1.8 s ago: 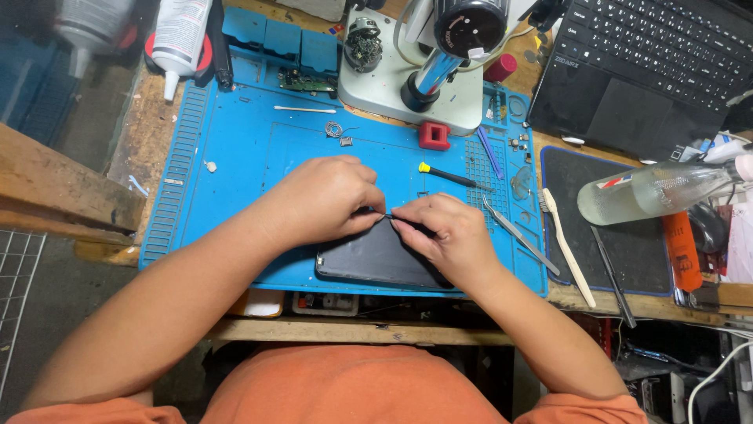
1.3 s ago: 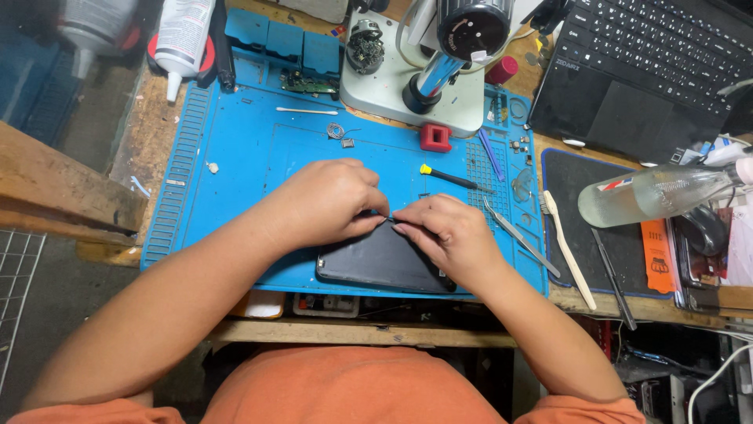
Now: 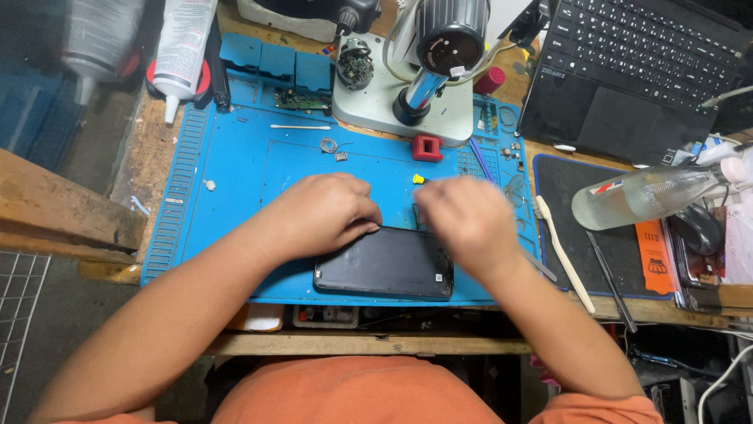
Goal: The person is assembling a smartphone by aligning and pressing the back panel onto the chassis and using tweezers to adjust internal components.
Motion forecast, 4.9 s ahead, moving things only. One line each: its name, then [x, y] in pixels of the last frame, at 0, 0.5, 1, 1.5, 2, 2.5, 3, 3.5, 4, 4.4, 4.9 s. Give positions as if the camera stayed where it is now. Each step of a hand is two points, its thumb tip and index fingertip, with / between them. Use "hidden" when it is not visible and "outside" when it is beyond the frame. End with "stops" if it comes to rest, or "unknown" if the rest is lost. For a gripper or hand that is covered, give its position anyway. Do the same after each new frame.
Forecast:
tiny phone side button: hidden hidden hidden hidden [457, 116] [457, 134] [435, 177] [393, 231] [386, 232] stops
right hand: [428, 209]/[424, 198] [458, 122]/[459, 120] [459, 106]/[455, 100] [458, 110]/[452, 107] [459, 106]/[459, 100] [468, 129]/[461, 127] [449, 174]/[437, 174] [401, 243]/[402, 226] [386, 235]/[370, 192] [388, 239]/[380, 165] [388, 238]/[387, 207]

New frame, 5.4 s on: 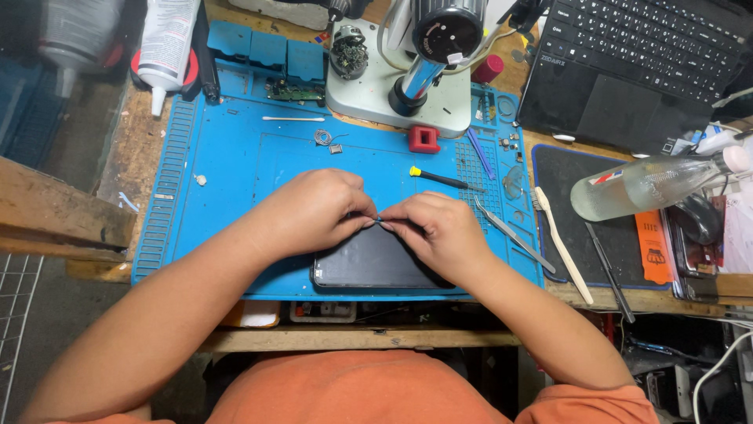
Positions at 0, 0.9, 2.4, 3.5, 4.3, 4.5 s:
tiny phone side button: [379, 219] [383, 222] [379, 222] [412, 218] [482, 268] [490, 269]
right hand: [387, 227]/[386, 218] [393, 232]/[392, 197] [389, 231]/[386, 192] [422, 220]/[423, 212] [488, 273]/[492, 263] [500, 282]/[498, 268]

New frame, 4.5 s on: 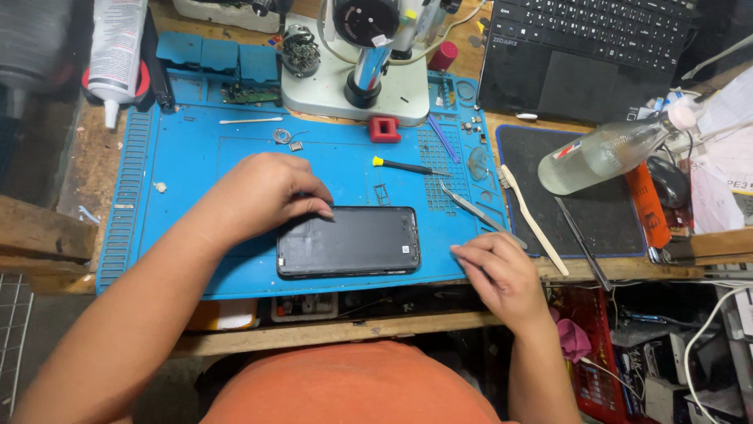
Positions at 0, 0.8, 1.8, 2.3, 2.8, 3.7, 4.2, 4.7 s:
long dark metal file: [582, 243] [582, 243] [582, 243] [582, 243] [582, 243] [581, 239] [548, 274] [530, 283]
tiny phone side button: [452, 250] [456, 265] [496, 269] [525, 256] [526, 265] hidden hidden hidden
left hand: [326, 215]/[324, 202] [442, 341]/[459, 319] [429, 311]/[452, 280] [434, 309]/[449, 280] [502, 291]/[522, 260] stops
right hand: [463, 261]/[458, 247] [474, 272]/[465, 261] [503, 271]/[505, 262] [537, 263]/[538, 256] [531, 273]/[531, 262] [582, 241]/[586, 224] [552, 300]/[555, 260] [528, 298]/[535, 265]

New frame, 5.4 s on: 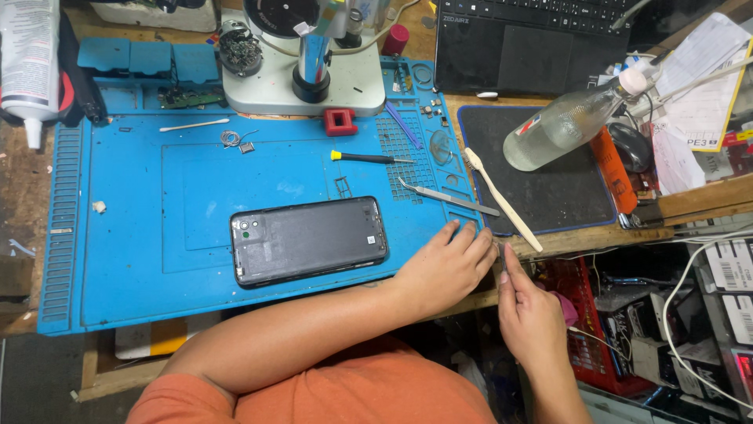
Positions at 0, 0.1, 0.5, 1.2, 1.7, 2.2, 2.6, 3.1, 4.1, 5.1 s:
left hand: [475, 272]/[493, 241] [475, 272]/[493, 241] [475, 272]/[492, 240] [475, 274]/[489, 243] [472, 280]/[483, 251] stops
right hand: [503, 277]/[506, 245] [503, 277]/[508, 245] [501, 278]/[504, 246] [502, 278]/[502, 249] [501, 280]/[504, 245] [502, 279]/[503, 241] [505, 275]/[506, 247] [513, 257]/[515, 263] [503, 258]/[499, 264] [495, 262]/[502, 275]

